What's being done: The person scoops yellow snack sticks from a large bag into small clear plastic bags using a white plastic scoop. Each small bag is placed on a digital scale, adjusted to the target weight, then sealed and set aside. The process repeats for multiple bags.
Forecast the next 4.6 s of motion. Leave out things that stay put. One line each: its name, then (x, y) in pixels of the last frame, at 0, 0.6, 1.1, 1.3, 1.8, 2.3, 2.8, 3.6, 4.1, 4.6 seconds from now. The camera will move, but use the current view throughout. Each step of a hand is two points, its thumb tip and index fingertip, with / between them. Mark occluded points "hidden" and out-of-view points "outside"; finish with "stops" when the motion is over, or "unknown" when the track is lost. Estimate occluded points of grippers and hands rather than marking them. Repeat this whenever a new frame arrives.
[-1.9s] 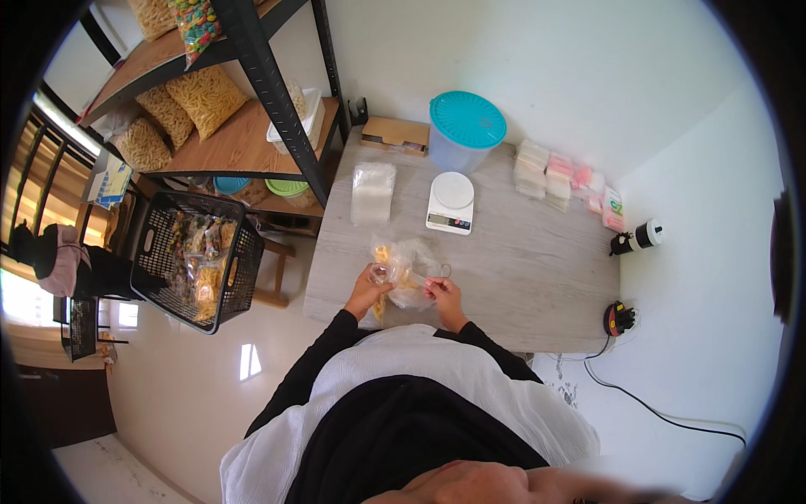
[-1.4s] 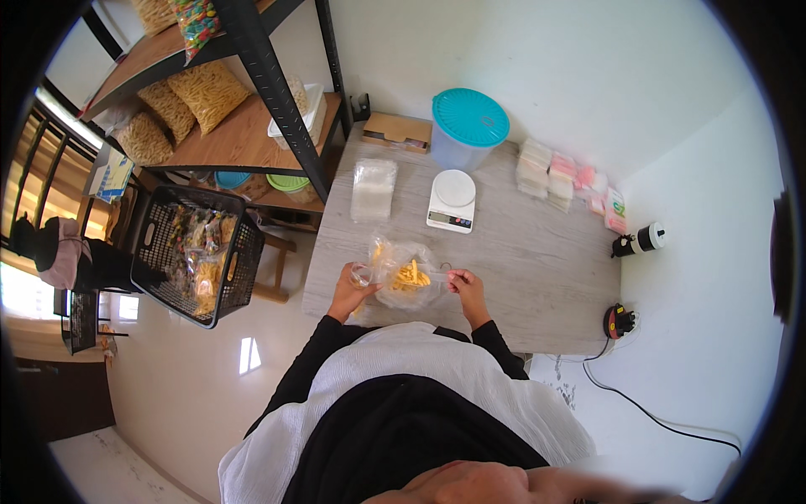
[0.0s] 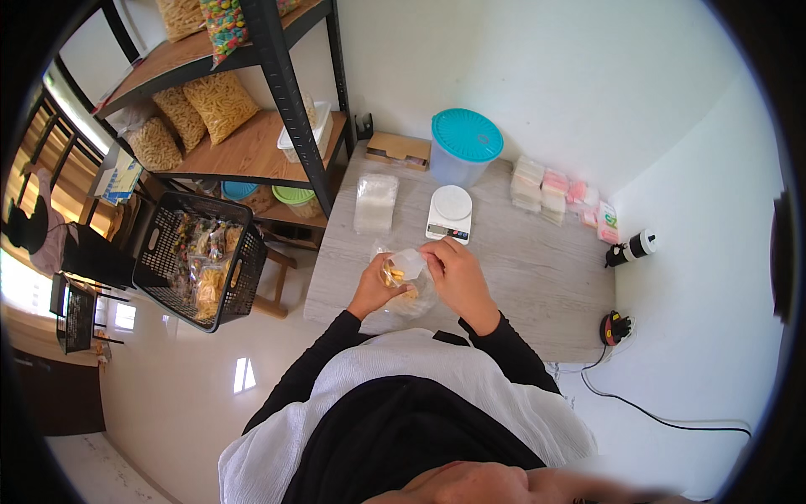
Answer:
small clear plastic bag of snack sticks: (394, 276) (353, 286) (374, 314) (381, 309) (376, 306) (364, 297) (376, 278) (372, 271) (368, 274) (357, 293)
white plastic scoop: (409, 262) (427, 278) (414, 285) (414, 282) (417, 284) (418, 283) (432, 263) (431, 253) (419, 278) (417, 277)
large clear plastic snack bag: (411, 292) (411, 292) (405, 278) stops
left hand: (411, 288)/(398, 258) (373, 286)/(359, 268) (389, 298)/(386, 290) (390, 292)/(391, 284) (387, 294)/(385, 282) (378, 294)/(370, 281) (392, 289)/(378, 259) (383, 274)/(370, 243) (359, 255)/(367, 238) (366, 279)/(361, 266)
right hand: (428, 256)/(428, 252) (446, 270)/(445, 268) (428, 288)/(426, 285) (436, 286)/(433, 283) (444, 288)/(442, 287) (451, 283)/(449, 283) (474, 260)/(471, 257) (462, 253)/(460, 248) (450, 279)/(448, 276) (443, 279)/(444, 275)

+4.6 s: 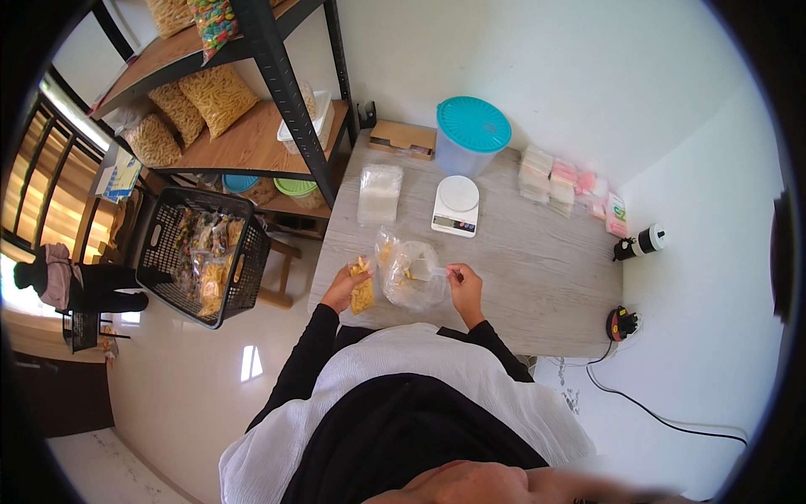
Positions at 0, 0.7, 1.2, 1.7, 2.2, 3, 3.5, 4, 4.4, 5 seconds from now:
small clear plastic bag of snack sticks: (361, 286) (386, 288) (372, 290) (366, 269) (387, 269) (399, 266) (377, 265) (392, 273) (407, 275) (412, 274)
white plastic scoop: (423, 270) (425, 278) (427, 274) (445, 269) (443, 262) (418, 259) (446, 262) (426, 269) hidden hidden
large clear plastic snack bag: (411, 273) (422, 272) (418, 269) (428, 287) stops
left hand: (370, 272)/(366, 258) (399, 279)/(400, 266) (379, 277)/(377, 261) (381, 274)/(373, 242) (407, 282)/(392, 239) (415, 277)/(401, 243) (391, 265)/(381, 238) (396, 269)/(401, 247) (415, 285)/(417, 251) (414, 279)/(417, 263)
right hand: (450, 272)/(450, 268) (446, 277)/(444, 275) (459, 277)/(458, 276) (483, 268)/(480, 266) (489, 258)/(485, 257) (441, 266)/(440, 258) (478, 258)/(475, 256) (444, 273)/(442, 265) (435, 258)/(434, 254) (444, 264)/(445, 262)

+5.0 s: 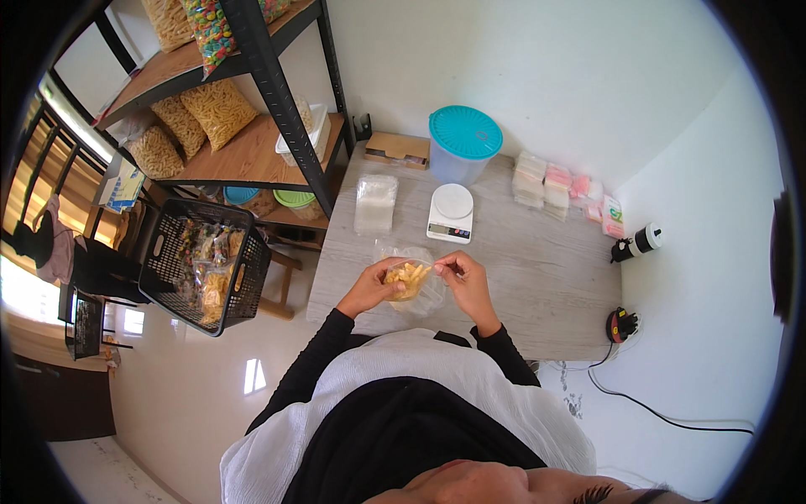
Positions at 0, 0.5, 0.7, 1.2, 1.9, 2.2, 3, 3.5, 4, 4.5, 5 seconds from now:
small clear plastic bag of snack sticks: (405, 280) (407, 290) (419, 281) (468, 237) (460, 204) (460, 204) (460, 204) (452, 233) (419, 290) (411, 283) (411, 282)
left hand: (408, 284)/(411, 268) (407, 280)/(411, 282) (401, 269)/(409, 263) (361, 278)/(353, 265) (367, 297)/(356, 281) (369, 298)/(358, 280) (374, 278)/(367, 266) (400, 273)/(394, 247) (418, 310)/(448, 265) (425, 307)/(424, 267) (426, 307)/(422, 265)
right hand: (436, 269)/(438, 267) (428, 277)/(428, 271) (447, 265)/(447, 261) (491, 236)/(489, 238) (490, 228)/(487, 233) (492, 266)/(490, 267) (481, 225)/(479, 224) (475, 233)/(472, 230) (448, 273)/(439, 267) (433, 284)/(431, 277) (430, 288)/(428, 284)

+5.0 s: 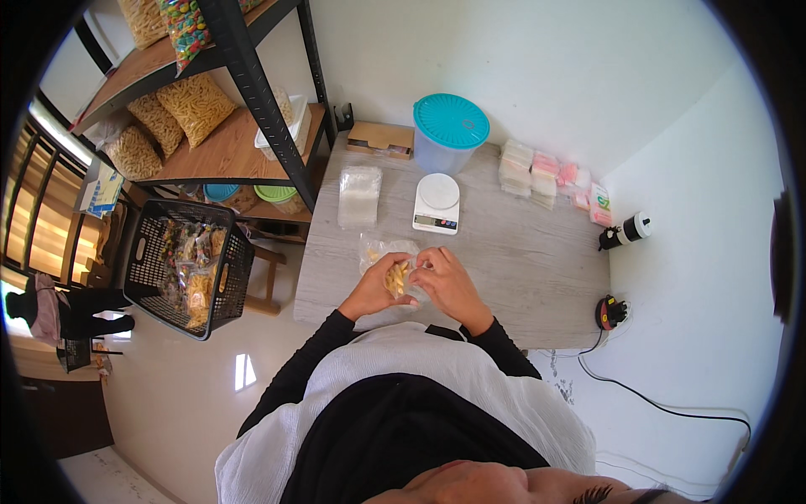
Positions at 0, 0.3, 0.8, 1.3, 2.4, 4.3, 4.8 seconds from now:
small clear plastic bag of snack sticks: (399, 278) (395, 275) (392, 274) (384, 276) (369, 284) (449, 202) (443, 202)
left hand: (416, 303)/(410, 259) (413, 290)/(404, 256) (399, 285)/(401, 254) (398, 286)/(402, 253) (367, 263)/(378, 256) (345, 268)/(346, 260) (361, 264)/(362, 253)
right hand: (419, 285)/(417, 281) (417, 283)/(419, 279) (404, 289)/(407, 284) (403, 290)/(406, 285) (406, 270)/(404, 258) (483, 231)/(481, 234) (459, 201)/(459, 198)

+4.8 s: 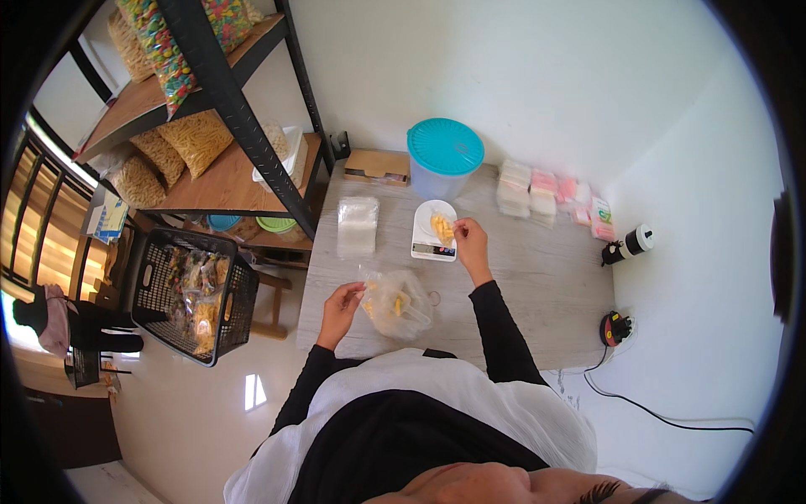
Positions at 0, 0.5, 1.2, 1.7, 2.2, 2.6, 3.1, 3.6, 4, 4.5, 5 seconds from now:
small clear plastic bag of snack sticks: (443, 228) (408, 302) (405, 322) (399, 330) (396, 328) (402, 317) (405, 319) (409, 314) (405, 317) (408, 314) (415, 318)
left hand: (362, 294)/(362, 283) (403, 280)/(403, 273) (400, 296)/(402, 293) (406, 301)/(406, 301) (400, 301)/(404, 295) (403, 305)/(403, 298) (405, 303)/(399, 299) (397, 306)/(392, 301) (398, 308)/(395, 301) (401, 312)/(401, 304) (409, 311)/(413, 295)
right hand: (458, 228)/(459, 224) (432, 277)/(435, 273) (425, 295)/(429, 291) (418, 304)/(420, 297) (414, 307)/(415, 301) (415, 308)/(414, 298) (409, 306)/(407, 302) (417, 307)/(418, 301) (409, 309)/(410, 301) (418, 305)/(420, 302) (423, 306)/(423, 303)

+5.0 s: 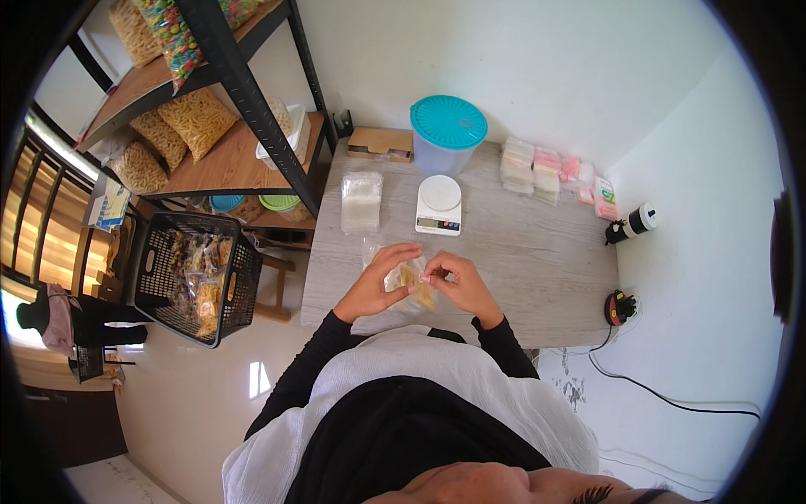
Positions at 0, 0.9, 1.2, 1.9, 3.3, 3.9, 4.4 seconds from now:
left hand: (414, 281)/(417, 264) (402, 266)/(403, 264) (405, 268)/(406, 266) stops

